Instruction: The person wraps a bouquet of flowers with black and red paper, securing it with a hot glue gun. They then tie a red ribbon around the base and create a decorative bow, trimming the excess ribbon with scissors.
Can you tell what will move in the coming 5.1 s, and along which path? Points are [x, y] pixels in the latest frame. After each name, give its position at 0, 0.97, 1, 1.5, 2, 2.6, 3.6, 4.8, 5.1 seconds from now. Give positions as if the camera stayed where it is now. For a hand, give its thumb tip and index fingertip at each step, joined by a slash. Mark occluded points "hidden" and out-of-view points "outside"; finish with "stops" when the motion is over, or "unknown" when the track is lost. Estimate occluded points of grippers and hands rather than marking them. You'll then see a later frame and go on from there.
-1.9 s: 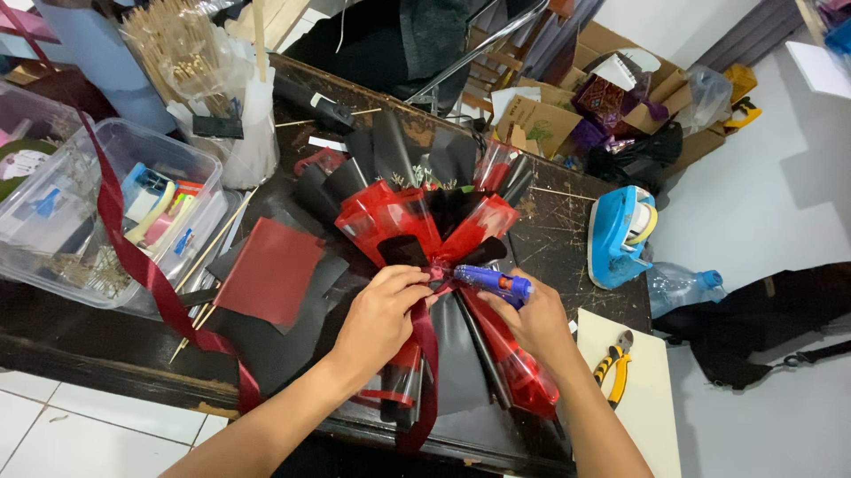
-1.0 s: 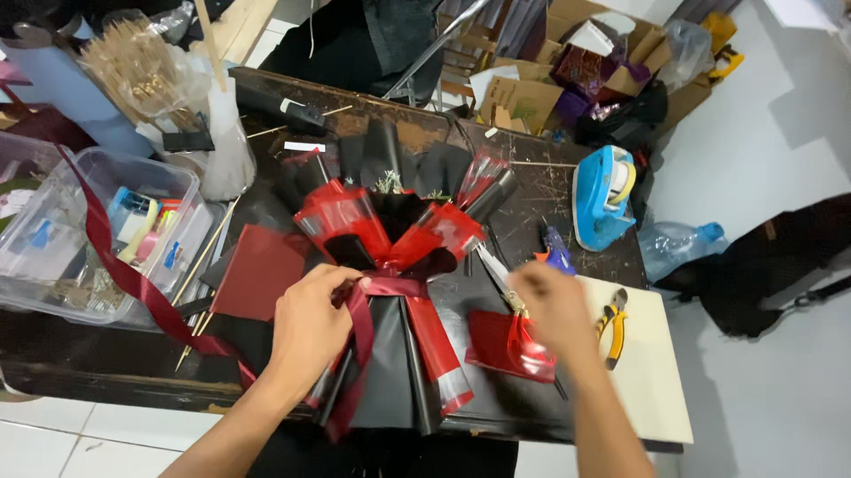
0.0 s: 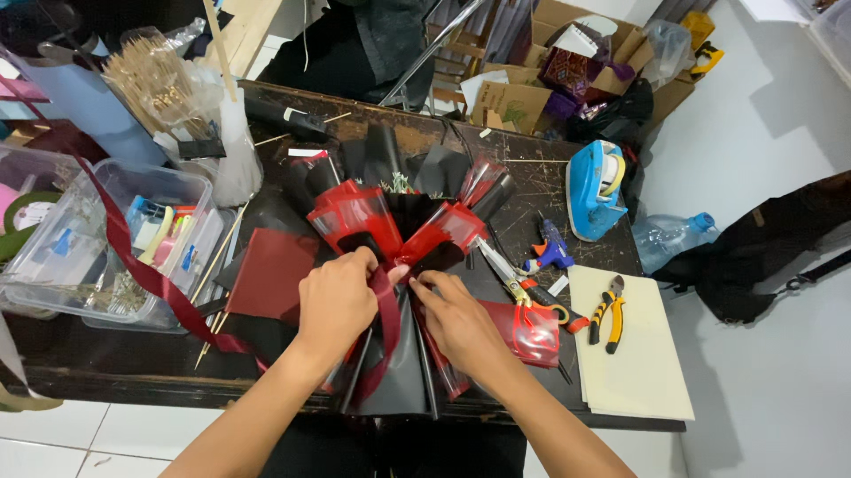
left hand: [361, 285]/[376, 269] [356, 265]/[374, 267] [355, 265]/[373, 267] [356, 259]/[371, 264] [356, 264]/[371, 262] [354, 268]/[372, 264] [352, 269]/[369, 263] [346, 271]/[348, 278] [342, 276]/[349, 286]
right hand: [429, 308]/[411, 286] [422, 301]/[401, 275] [422, 300]/[401, 275] [419, 293]/[405, 278] [414, 290]/[402, 275] [405, 293]/[396, 277] [424, 287]/[401, 272] [537, 323]/[540, 316] [540, 334]/[557, 325]

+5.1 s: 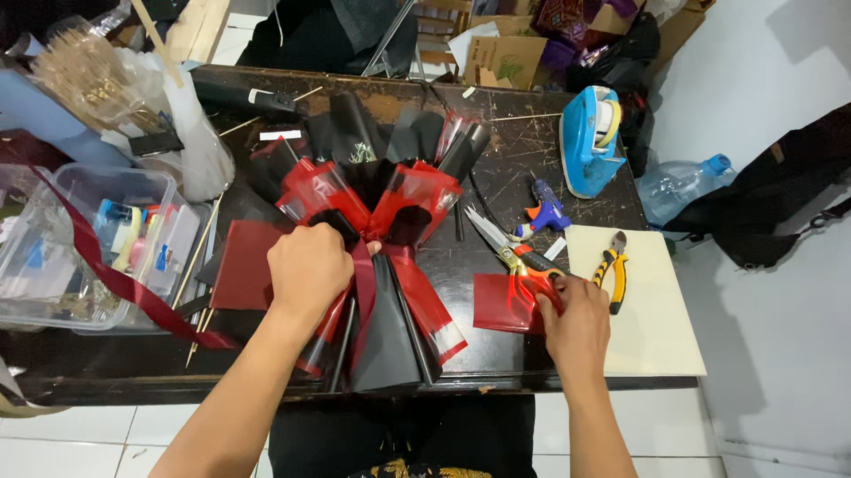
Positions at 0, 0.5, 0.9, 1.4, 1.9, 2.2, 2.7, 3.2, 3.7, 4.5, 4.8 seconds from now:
large gold-handled scissors: [512, 259] [512, 265] [502, 270] [535, 321] [404, 355] [396, 340] [385, 335] [385, 326] [383, 329] [417, 343] [528, 322]
translucent red wrapping sheet: [511, 303] [461, 333] [424, 369] stops
left hand: [325, 259]/[334, 269] [328, 257]/[333, 261] [333, 257]/[336, 261] [376, 260]/[347, 243] [366, 232]/[359, 256] [364, 232]/[344, 263] [365, 235]/[345, 265] [364, 237]/[350, 268] [367, 238]/[353, 269] [366, 272]/[361, 279] [379, 283]/[368, 279]
right hand: [540, 299]/[557, 288] [528, 303]/[535, 300] [508, 317]/[516, 312] [540, 385]/[526, 394] [422, 357]/[427, 410] [412, 340]/[417, 394] [398, 350]/[404, 393] [398, 346]/[409, 388] [395, 351]/[418, 396] [437, 388]/[456, 419] [525, 357]/[556, 382]

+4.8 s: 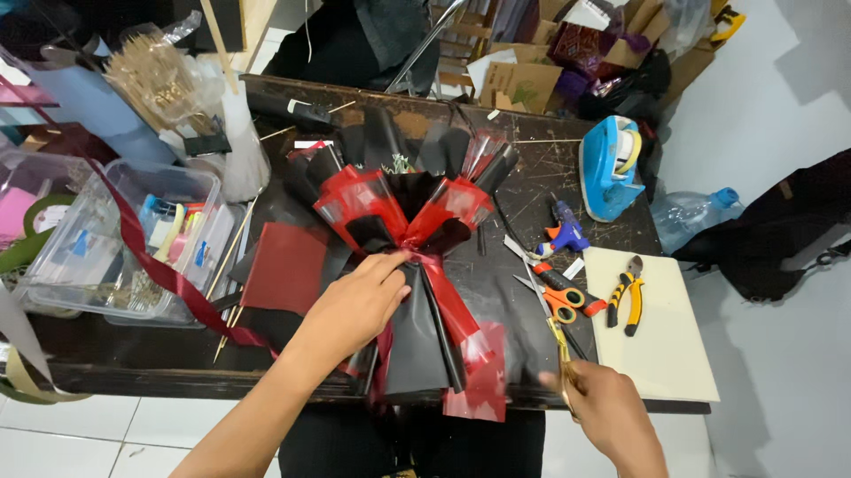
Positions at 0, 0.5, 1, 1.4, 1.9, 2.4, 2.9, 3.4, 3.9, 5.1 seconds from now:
large gold-handled scissors: [557, 335] [534, 319] [513, 319] stops
left hand: [406, 290]/[394, 286] [411, 291]/[397, 293] [412, 289]/[401, 291] [413, 288]/[402, 289] [444, 303]/[443, 305] [376, 240]/[374, 220] [369, 246]/[368, 233] [376, 257]/[373, 242] [352, 233]/[361, 215] [421, 239]/[417, 239]
right hand: [542, 372]/[571, 399] [525, 353]/[544, 361] [497, 279]/[489, 257] [432, 241]/[439, 236] [455, 296]/[448, 264] [419, 294]/[413, 277] [418, 297]/[414, 278] [419, 296]/[416, 280] [430, 284]/[424, 268] [464, 235]/[454, 227]

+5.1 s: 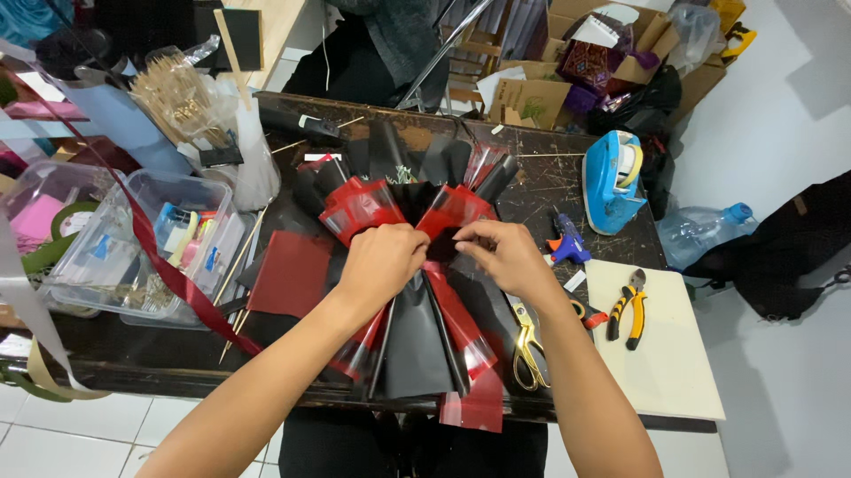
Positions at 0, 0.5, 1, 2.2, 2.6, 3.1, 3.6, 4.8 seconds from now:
dark red satin ribbon: [187, 291] [187, 291] [187, 291] [195, 314] [199, 396] [278, 373] [301, 354] [252, 372]
left hand: [421, 251]/[417, 252] [425, 248]/[419, 244] [129, 298]/[157, 336] [253, 341]/[250, 343] [181, 352]/[198, 343] [338, 445]/[356, 428] [175, 331]/[213, 298] [376, 341]/[399, 339]
right hand: [462, 248]/[453, 240] [461, 246]/[454, 240] [430, 251]/[432, 247] [374, 397]/[375, 399] [323, 460]/[332, 437] [496, 387]/[507, 368] [499, 377]/[506, 377] [468, 411]/[462, 400]

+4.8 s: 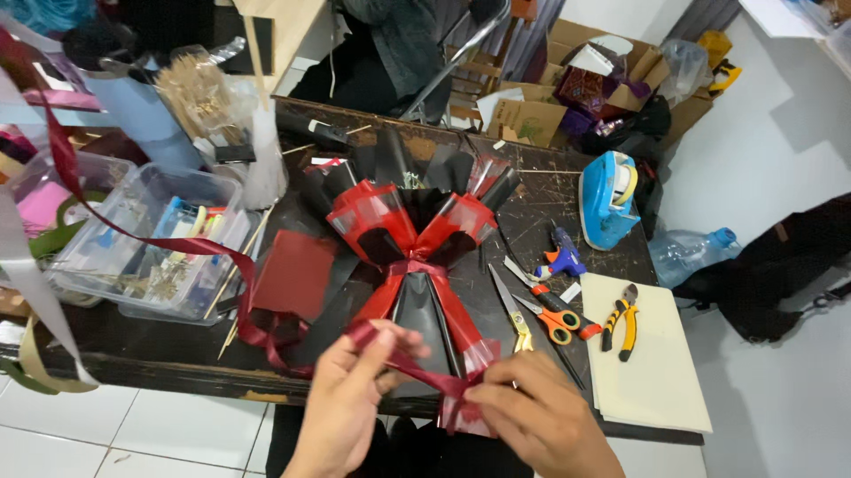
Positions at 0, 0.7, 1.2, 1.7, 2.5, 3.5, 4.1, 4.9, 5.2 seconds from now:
dark red satin ribbon: [273, 352] [275, 340] [254, 312] [367, 258] [479, 194] [486, 182] [458, 233] [229, 448] [243, 422]
left hand: [386, 334]/[407, 333] [385, 305]/[423, 303] [452, 207]/[474, 180] [337, 250]/[344, 265] [483, 175]/[488, 181] [489, 153]/[492, 112] [467, 175]/[480, 161] [455, 397]/[495, 377] [473, 381]/[502, 349]
right hand: [475, 404]/[470, 392] [436, 364]/[442, 338] [495, 251]/[499, 244] [555, 328]/[547, 328] [495, 184]/[485, 156] [496, 159]/[535, 155] [462, 193]/[513, 183] [481, 370]/[541, 373] [486, 347]/[539, 354]

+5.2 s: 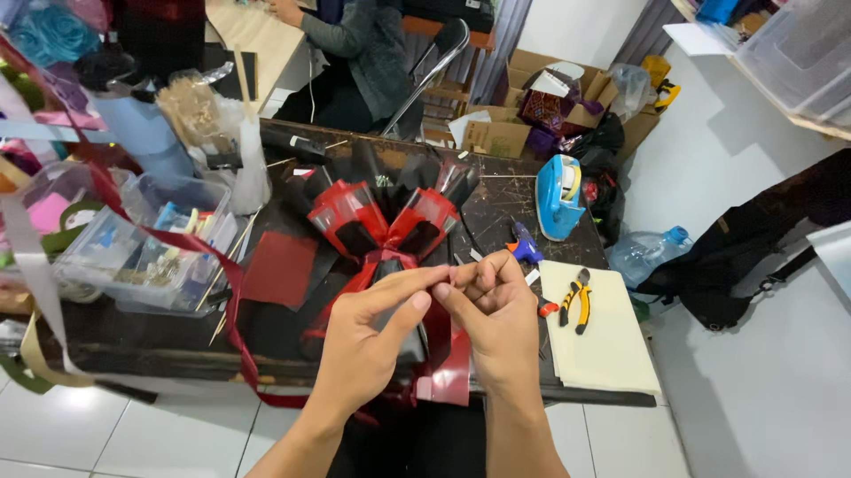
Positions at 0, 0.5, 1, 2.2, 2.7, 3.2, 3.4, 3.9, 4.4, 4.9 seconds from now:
dark red satin ribbon: [243, 352] [253, 329] [246, 319] [245, 326] [241, 327] [238, 324] [239, 323] [241, 326] [248, 316] [246, 317]
left hand: [425, 298]/[448, 277] [439, 303]/[456, 283] [391, 332]/[429, 329] [341, 320]/[330, 299] [365, 322]/[349, 302] [355, 323]/[345, 293] [344, 316]/[336, 281] [337, 310]/[332, 278] [413, 294]/[413, 257] [386, 321]/[399, 297]
right hand: [441, 289]/[483, 291] [441, 296]/[475, 295] [425, 324]/[419, 321] [397, 376]/[420, 360] [426, 334]/[443, 319] [402, 335]/[418, 319] [400, 358]/[419, 341] [400, 370]/[411, 358] [413, 315]/[402, 299] [423, 333]/[433, 324]

